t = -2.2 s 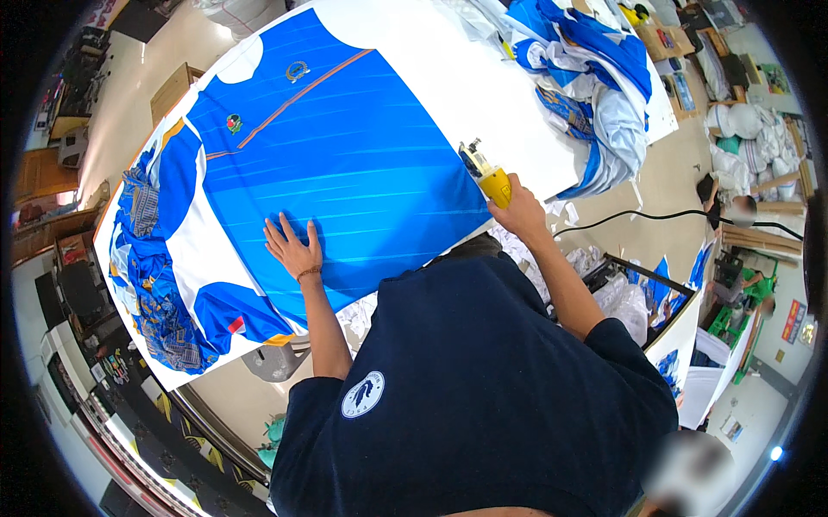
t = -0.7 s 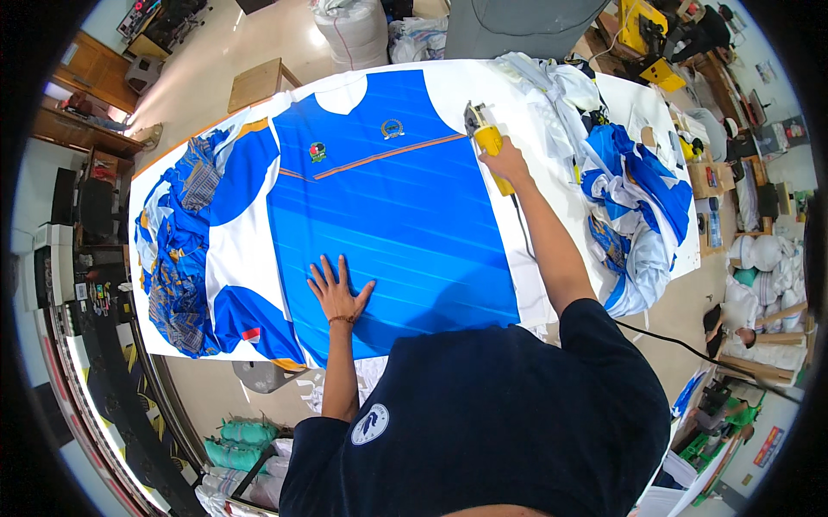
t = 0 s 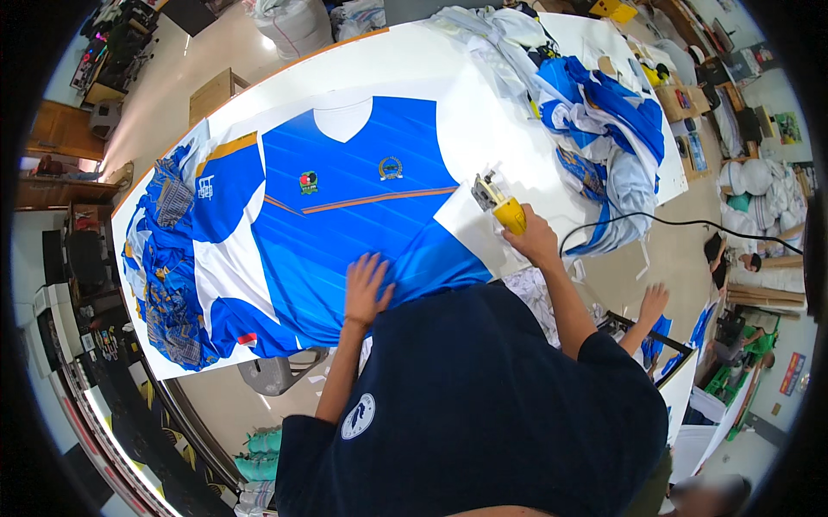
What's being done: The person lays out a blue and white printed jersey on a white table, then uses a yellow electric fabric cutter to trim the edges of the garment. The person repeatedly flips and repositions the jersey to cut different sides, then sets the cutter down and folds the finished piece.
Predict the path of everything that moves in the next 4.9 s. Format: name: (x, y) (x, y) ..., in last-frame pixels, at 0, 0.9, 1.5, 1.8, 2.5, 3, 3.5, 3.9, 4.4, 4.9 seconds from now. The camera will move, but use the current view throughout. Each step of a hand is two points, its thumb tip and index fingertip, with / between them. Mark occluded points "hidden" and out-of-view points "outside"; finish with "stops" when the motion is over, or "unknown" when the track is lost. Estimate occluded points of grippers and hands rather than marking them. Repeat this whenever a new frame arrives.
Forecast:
blue and white printed jersey: (343, 226) (350, 229) (350, 231) (347, 230) (351, 230) (354, 229) (350, 228) (350, 233) (357, 259) (357, 268)
yellow electric fabric cutter: (506, 211) (507, 202) (500, 196) (491, 191) (470, 167) (466, 130) (471, 94) (521, 203) (538, 231) (522, 191)
left hand: (391, 288)/(386, 260) (452, 286)/(460, 274) (388, 256)/(390, 245) (376, 254)/(376, 243) (371, 237)/(373, 226) (356, 231)/(358, 221) (368, 213)/(366, 202) (439, 244)/(432, 214) (377, 274)/(380, 272) (375, 371)/(379, 382)
right hand: (505, 234)/(521, 213) (513, 225)/(521, 198) (508, 219)/(515, 192) (496, 216)/(507, 188) (466, 192)/(489, 176) (454, 150)/(483, 140) (458, 105)/(481, 103) (511, 216)/(525, 207) (539, 250)/(549, 226) (530, 210)/(534, 185)

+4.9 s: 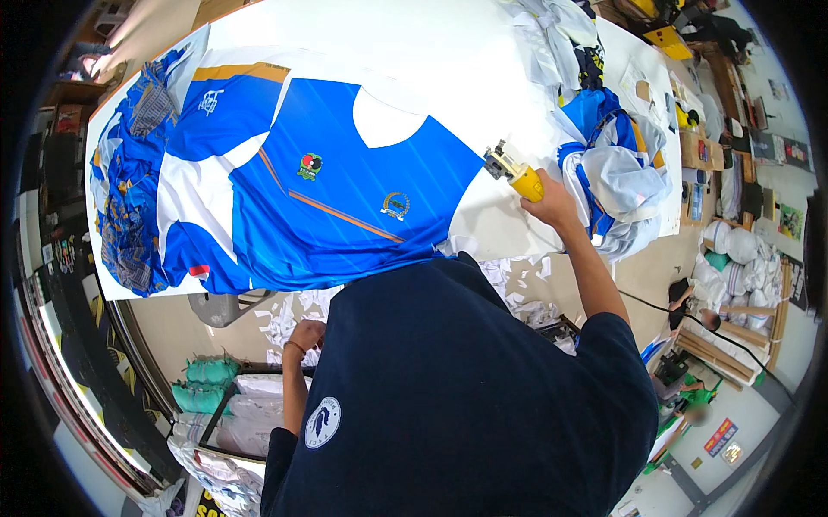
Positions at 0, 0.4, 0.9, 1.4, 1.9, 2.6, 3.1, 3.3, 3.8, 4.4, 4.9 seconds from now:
yellow electric fabric cutter: (521, 180) (508, 161) (472, 124) (473, 97) (458, 84) (447, 88) (439, 100) (435, 105) (417, 115) (399, 119) (408, 117)
left hand: (325, 324)/(327, 336) (331, 334)/(330, 338) (336, 326)/(341, 329) (362, 343)/(365, 341) (403, 351)/(401, 350) (394, 345)/(392, 342) (400, 343)/(396, 341) (399, 341)/(396, 338) (391, 332)/(389, 329) (368, 296)/(363, 291) (445, 199)/(439, 193)
right hand: (524, 201)/(535, 178) (515, 185)/(524, 160) (480, 149)/(490, 121) (491, 114)/(482, 87) (481, 86)/(455, 70) (473, 86)/(447, 74) (466, 97)/(440, 84) (462, 104)/(436, 88) (445, 121)/(425, 99) (427, 130)/(408, 103) (436, 127)/(417, 101)

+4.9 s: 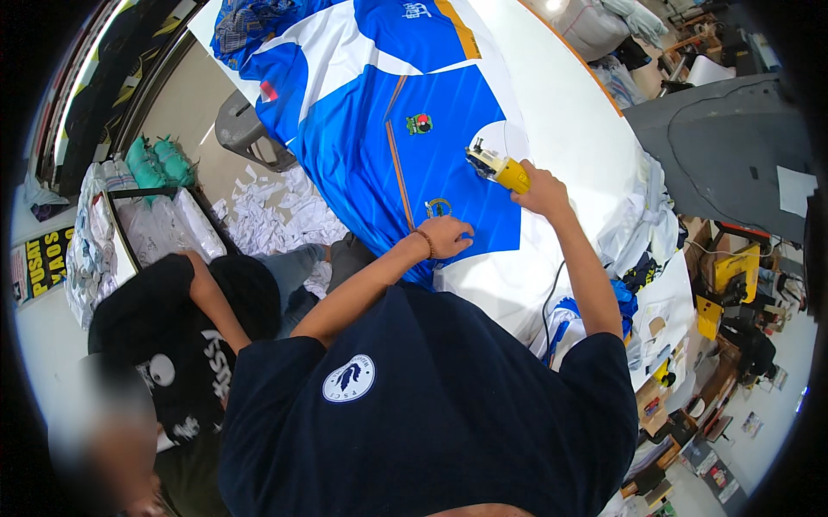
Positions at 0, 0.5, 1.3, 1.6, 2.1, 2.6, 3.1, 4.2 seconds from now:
blue and white printed jersey: (386, 162) (385, 165) (392, 142) (386, 106) (398, 94) (413, 98) (409, 94) (399, 98)
yellow electric fabric cutter: (507, 172) (498, 170) (540, 206) (523, 229) (452, 256) (445, 260) (444, 256) (445, 241)
left hand: (467, 244)/(467, 237) (467, 247)/(468, 240) (469, 229)/(471, 218) (407, 167)/(401, 166) (401, 155)/(421, 153) (412, 158)/(418, 147) (417, 158)/(433, 148) (404, 150)/(418, 137)
right hand: (515, 198)/(523, 170) (504, 195)/(516, 170) (543, 237)/(556, 209) (501, 254)/(524, 247) (426, 259)/(447, 270) (417, 259)/(438, 278) (418, 255)/(438, 273) (415, 242)/(438, 255)

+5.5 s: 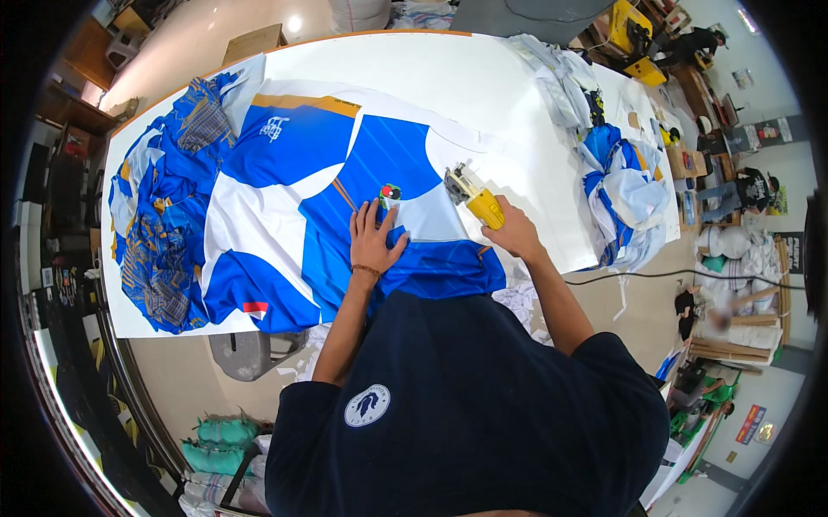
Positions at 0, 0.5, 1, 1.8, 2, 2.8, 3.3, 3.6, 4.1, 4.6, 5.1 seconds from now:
blue and white printed jersey: (347, 222) (346, 222) (347, 222) (349, 221) (349, 221) (331, 245) stops
yellow electric fabric cutter: (480, 203) (472, 192) (460, 177) (448, 153) (448, 145) (513, 182) (491, 197) (477, 184) (450, 168) (414, 154) (397, 149)
left hand: (405, 234)/(395, 208) (405, 232)/(390, 206) (404, 231)/(390, 207) (405, 231)/(391, 208) (406, 231)/(391, 209) (391, 285)/(388, 257) (403, 258)/(402, 237) (370, 259)/(364, 245) (356, 265)/(349, 254) (348, 266)/(341, 254) (352, 258)/(344, 243)
right hand: (486, 230)/(495, 204) (478, 220)/(490, 193) (465, 207)/(480, 181) (447, 180)/(469, 164) (443, 168)/(468, 156) (503, 198)/(515, 191) (500, 221)/(500, 184) (491, 206)/(483, 168) (470, 189)/(457, 151) (437, 175)/(424, 140) (422, 172)/(409, 138)

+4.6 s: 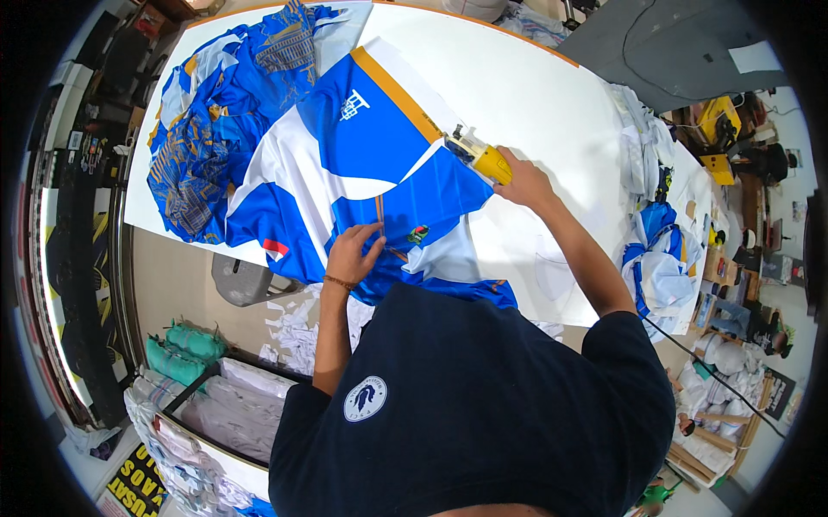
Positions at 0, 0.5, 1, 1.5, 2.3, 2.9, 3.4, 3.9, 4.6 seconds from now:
blue and white printed jersey: (369, 213) (370, 212) (367, 216) (376, 199) (408, 199) (458, 202) (466, 193) (506, 204) (558, 131)
yellow electric fabric cutter: (486, 160) (474, 149) (550, 233) (596, 252) (624, 249) stops
left hand: (383, 241)/(381, 226) (389, 234)/(387, 217) (408, 244)/(384, 193) (418, 179)/(386, 133) (462, 253)/(471, 248) (517, 276)/(518, 252) (485, 241)/(483, 228) (485, 180)/(492, 162) outside
right hand: (498, 188)/(499, 149) (486, 179)/(487, 142) (531, 253)/(549, 231) (577, 246)/(577, 253) (479, 294)/(497, 278) (557, 228)/(548, 224) (607, 181)/(616, 172) (602, 232)/(606, 212) (705, 163)/(702, 155)

